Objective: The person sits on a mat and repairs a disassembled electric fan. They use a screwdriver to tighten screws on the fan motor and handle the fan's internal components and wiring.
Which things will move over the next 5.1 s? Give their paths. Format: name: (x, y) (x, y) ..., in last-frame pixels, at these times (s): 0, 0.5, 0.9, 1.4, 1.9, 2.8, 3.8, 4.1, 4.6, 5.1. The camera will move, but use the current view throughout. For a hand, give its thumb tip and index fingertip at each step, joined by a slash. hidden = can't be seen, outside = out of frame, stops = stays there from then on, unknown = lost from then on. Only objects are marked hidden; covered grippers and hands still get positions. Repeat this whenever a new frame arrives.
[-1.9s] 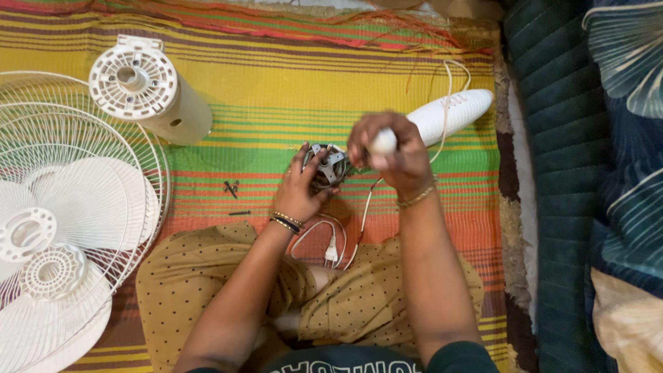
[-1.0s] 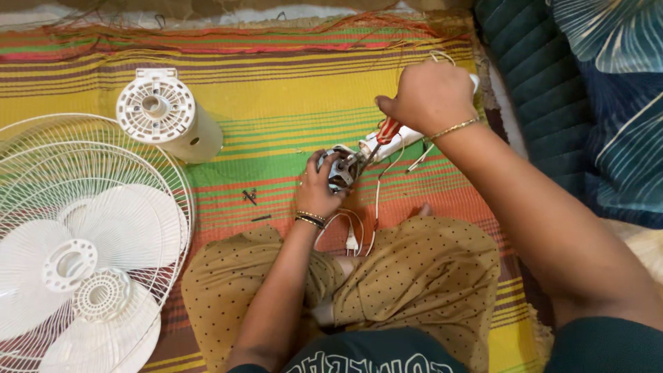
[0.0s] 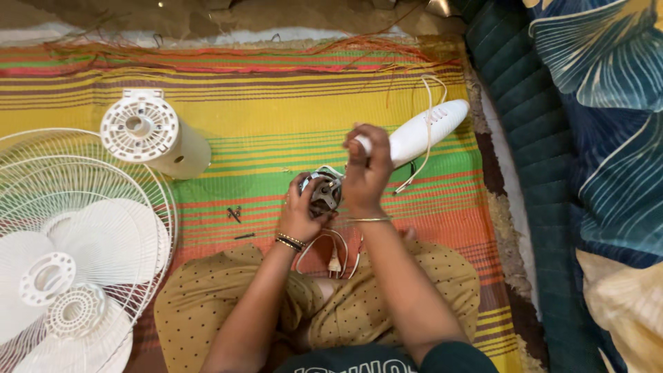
red-handled screwdriver with white cap: (358, 151) (393, 164) (378, 170) (444, 162) (465, 172) (405, 167) (396, 165) (374, 151) (387, 142) (363, 149)
metal fan motor with attached white neck: (322, 193) (320, 191) (345, 205) (347, 219) (340, 195) (328, 177) stops
left hand: (333, 217)/(321, 179) (331, 214)/(315, 175) (356, 214)/(343, 171) (357, 271)/(368, 235) (345, 213)/(353, 187) (333, 177)/(331, 160) (337, 176)/(332, 158) (344, 164)/(336, 152) (327, 156)/(324, 156) (327, 155)/(324, 157)
right hand: (349, 140)/(356, 129) (383, 154)/(420, 133) (361, 158)/(391, 139) (490, 130)/(489, 127) (528, 161)/(526, 156) (437, 147)/(438, 140) (424, 145)/(421, 144) (376, 148)/(387, 106) (379, 112)/(419, 101) (347, 164)/(363, 124)

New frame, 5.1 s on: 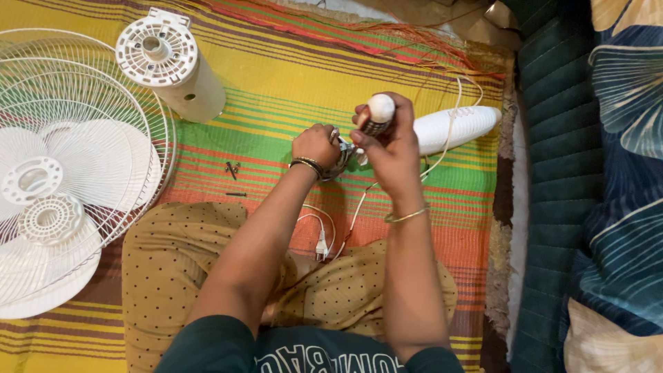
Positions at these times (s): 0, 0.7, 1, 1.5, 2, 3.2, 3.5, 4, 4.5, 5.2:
red-handled screwdriver with white cap: (371, 122) (381, 124) (383, 123) (387, 122) (376, 126) (378, 124) (387, 126) (376, 134) (395, 132) (410, 151)
left hand: (336, 133)/(332, 136) (334, 128)/(329, 132) (334, 130)/(330, 132) (333, 128)/(330, 130) (333, 127)/(330, 130) (333, 128)/(329, 130) (333, 127)/(331, 130) (331, 125)/(330, 129) (332, 127)/(330, 129) (352, 145)/(332, 117)
right hand: (351, 134)/(378, 97) (374, 125)/(391, 96) (374, 124)/(410, 92) (385, 110)/(416, 86) (382, 129)/(414, 80) (383, 117)/(421, 73) (377, 109)/(413, 78) (387, 141)/(405, 98) (388, 120)/(421, 94) (415, 137)/(438, 101)

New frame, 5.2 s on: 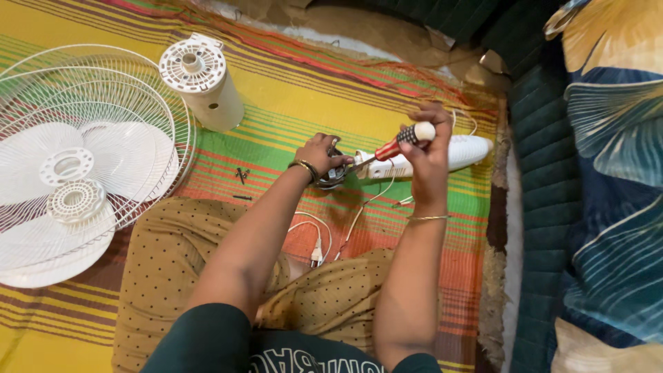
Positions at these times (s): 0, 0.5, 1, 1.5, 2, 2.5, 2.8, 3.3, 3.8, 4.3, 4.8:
red-handled screwdriver with white cap: (395, 147) (437, 270) (497, 294) (382, 217) (349, 157) stops
left hand: (353, 162)/(338, 139) (332, 182)/(317, 163) (323, 175)/(318, 163) (319, 192)/(320, 181) (321, 184)/(310, 177) (323, 190)/(311, 182) (320, 187)/(316, 180) (322, 189)/(315, 180) (326, 189)/(313, 181) (325, 186)/(313, 179) (313, 187)/(323, 178)
right hand: (401, 140)/(420, 113) (370, 164)/(401, 143) (432, 178)/(459, 163) (372, 190)/(384, 189) (352, 167)/(365, 172) (346, 180)/(352, 183) (350, 179)/(351, 176) (346, 178)/(350, 177) (346, 177)/(355, 182) (347, 176)/(359, 180) (350, 179)/(349, 174)

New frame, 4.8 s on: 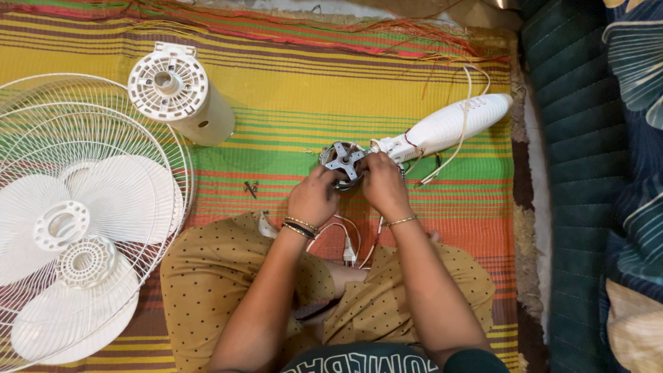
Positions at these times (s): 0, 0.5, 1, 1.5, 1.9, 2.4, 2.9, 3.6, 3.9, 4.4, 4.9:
red-handled screwdriver with white cap: (400, 207) (400, 207) (400, 207) (400, 207) (400, 207) (400, 207) (400, 207) (400, 207) (397, 212) (493, 300) (482, 168)
left hand: (332, 191)/(341, 179) (338, 190)/(340, 177) (342, 187)/(336, 179) (344, 186)/(334, 182) (345, 185)/(332, 184) (343, 185)/(332, 185) (336, 187)/(338, 183) (336, 188)/(339, 182) (343, 186)/(330, 180) (340, 185)/(325, 182) (340, 187)/(337, 181)
right hand: (368, 171)/(366, 165) (367, 170)/(364, 162) (369, 171)/(366, 165) (364, 167)/(376, 171) (365, 169)/(374, 169) (367, 172)/(370, 168) (361, 169)/(372, 170) (383, 171)/(396, 174) (381, 186)/(408, 172) (445, 163)/(476, 137) (433, 145)/(470, 113)

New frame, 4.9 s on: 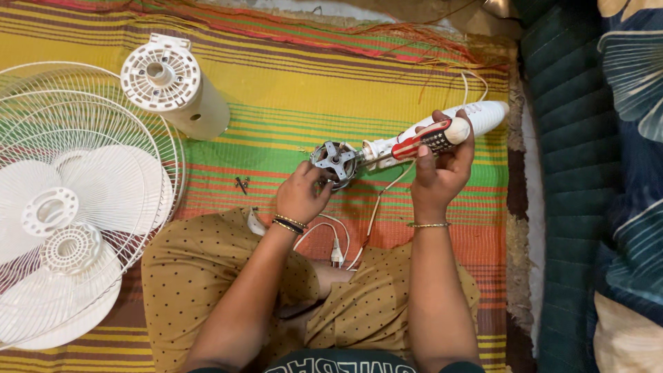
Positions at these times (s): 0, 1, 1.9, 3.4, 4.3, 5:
red-handled screwdriver with white cap: (414, 145) (413, 138) (404, 122) (400, 126) (388, 113) (390, 123)
right hand: (423, 144)/(461, 113) (422, 145)/(457, 112) (412, 129)/(430, 89) (410, 132)/(394, 110) (386, 124)/(414, 84) (409, 132)/(417, 97)

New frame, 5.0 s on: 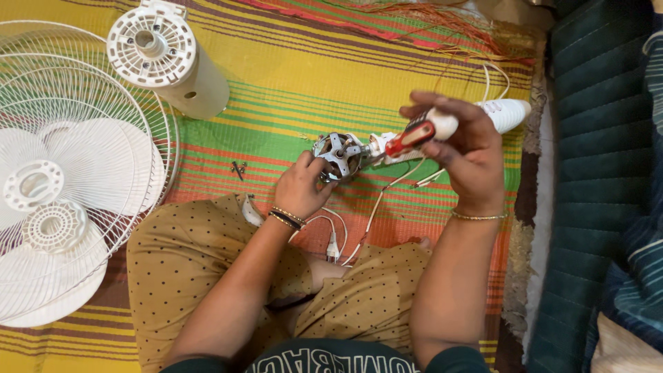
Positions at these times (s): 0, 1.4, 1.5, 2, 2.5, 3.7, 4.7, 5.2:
red-handled screwdriver with white cap: (409, 138) (416, 135) (407, 135) (405, 141) (424, 139) (413, 249) stops
right hand: (427, 142)/(441, 99) (410, 126)/(441, 92) (412, 132)/(431, 103) (420, 147)/(430, 104) (435, 136)/(453, 97) (371, 167)/(380, 168) (366, 170)/(367, 158) (361, 164)/(365, 157)

